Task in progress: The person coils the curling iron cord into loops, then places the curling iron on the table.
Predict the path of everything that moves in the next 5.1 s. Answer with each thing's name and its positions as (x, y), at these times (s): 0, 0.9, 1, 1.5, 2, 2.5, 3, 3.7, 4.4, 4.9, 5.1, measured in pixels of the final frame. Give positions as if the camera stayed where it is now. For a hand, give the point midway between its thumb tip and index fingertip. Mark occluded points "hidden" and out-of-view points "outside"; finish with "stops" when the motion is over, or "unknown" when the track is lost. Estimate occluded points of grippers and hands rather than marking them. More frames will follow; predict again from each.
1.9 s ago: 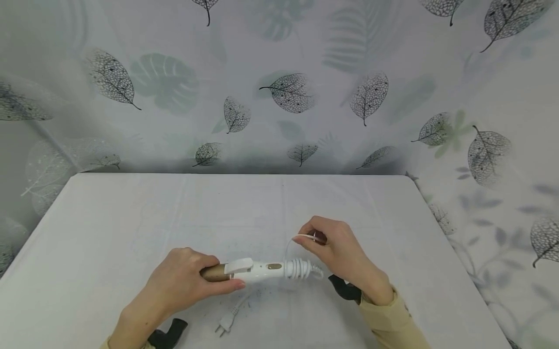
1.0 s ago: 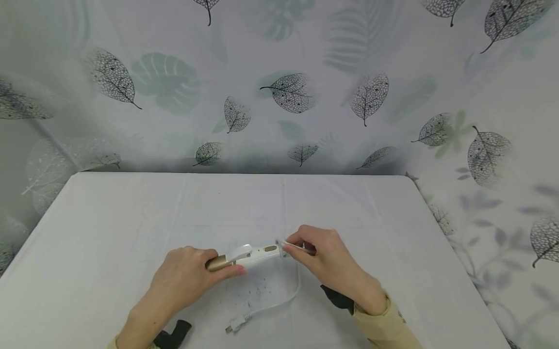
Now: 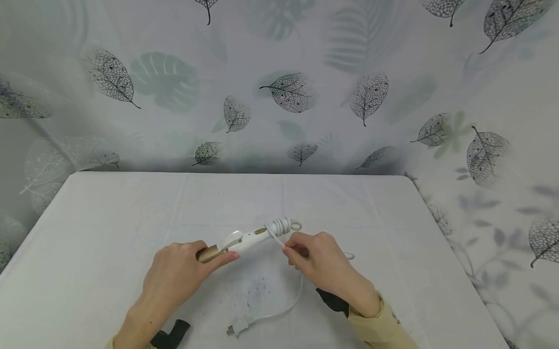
white and gold curling iron with cord: (247, 240) (239, 224) (239, 224) (245, 229) (251, 240) (255, 250) (260, 269) (262, 281) (261, 277) (260, 272) (260, 271)
left hand: (220, 265) (216, 253) (216, 252) (221, 254) (220, 265) (226, 272) (232, 282) (230, 294) (232, 291) (233, 285) (233, 284)
right hand: (286, 255) (289, 238) (289, 239) (291, 237) (293, 240) (292, 238) (292, 248) (294, 254) (293, 252) stops

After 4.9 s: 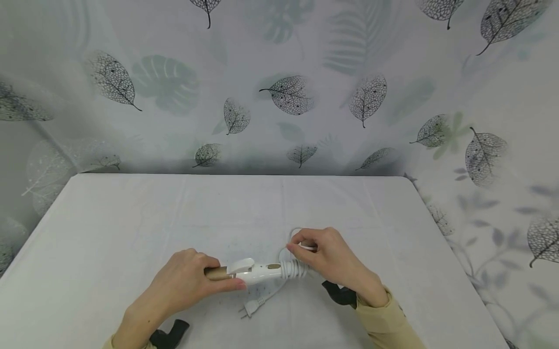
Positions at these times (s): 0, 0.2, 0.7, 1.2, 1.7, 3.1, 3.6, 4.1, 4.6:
white and gold curling iron with cord: (259, 272) (260, 271) (258, 267) (256, 263) (254, 258) (247, 246) (244, 238) (242, 233) (240, 229)
left hand: (233, 285) (233, 285) (233, 280) (232, 277) (231, 269) (221, 266) (218, 262) (215, 259) (213, 258)
right hand: (292, 251) (293, 250) (291, 250) (288, 252) (284, 252) (280, 251) (282, 252) (279, 257) (281, 264)

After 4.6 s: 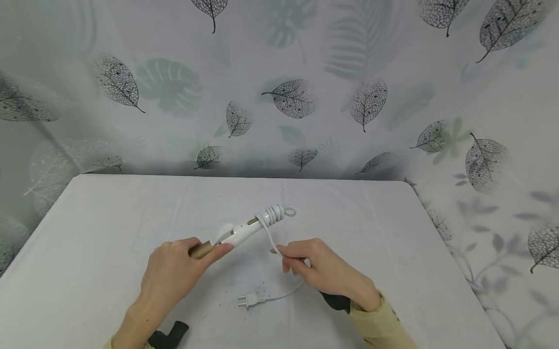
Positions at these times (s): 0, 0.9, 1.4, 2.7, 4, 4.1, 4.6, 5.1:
white and gold curling iron with cord: (242, 231) (240, 230) (250, 244) (259, 270) (262, 268) (263, 266) (262, 259) (255, 237)
left hand: (214, 259) (216, 257) (222, 266) (232, 283) (234, 281) (233, 281) (233, 275) (227, 256)
right hand: (282, 266) (272, 266) (283, 254) (293, 250) (297, 251) (296, 253) (288, 260) (281, 254)

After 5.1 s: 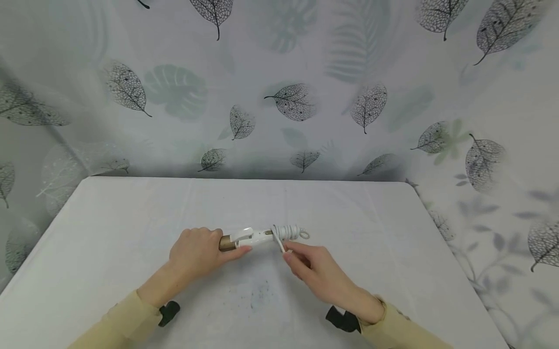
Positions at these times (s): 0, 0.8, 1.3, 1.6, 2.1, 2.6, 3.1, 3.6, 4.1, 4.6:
white and gold curling iron with cord: (259, 237) (255, 224) (254, 225) (256, 228) (260, 231) (264, 240) (267, 247) (267, 246) (266, 246) (264, 242)
left hand: (231, 255) (230, 240) (228, 243) (230, 246) (233, 249) (235, 254) (239, 260) stops
right hand: (283, 253) (280, 254) (280, 255) (283, 256) (283, 250) (289, 244) (284, 237) (283, 218) (283, 215) (283, 223)

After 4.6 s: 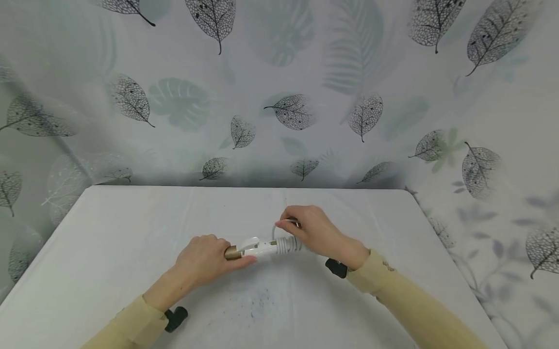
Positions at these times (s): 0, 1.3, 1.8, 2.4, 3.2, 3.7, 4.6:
white and gold curling iron with cord: (264, 248) (260, 237) (258, 238) (258, 238) (259, 240) (258, 240) (261, 244)
left hand: (238, 263) (235, 253) (232, 254) (231, 254) (232, 256) stops
right hand: (282, 229) (282, 252) (282, 268) (284, 277) (277, 280) (278, 269) (287, 242)

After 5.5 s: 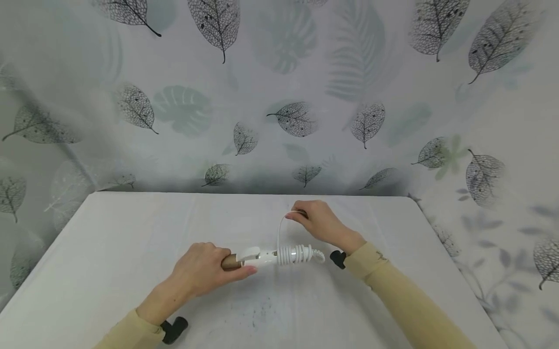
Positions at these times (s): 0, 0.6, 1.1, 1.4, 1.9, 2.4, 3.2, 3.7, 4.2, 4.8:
white and gold curling iron with cord: (266, 257) (267, 260) (266, 257) (265, 257) (261, 255) (256, 251) (257, 250) (260, 251) (261, 251) (261, 257)
left hand: (238, 271) (239, 274) (238, 272) (238, 271) (236, 269) (230, 265) (230, 263) (233, 263) (233, 264) (232, 273)
right hand: (292, 221) (290, 218) (288, 222) (287, 230) (282, 251) (277, 283) (275, 292) (277, 284) (282, 260) (285, 243)

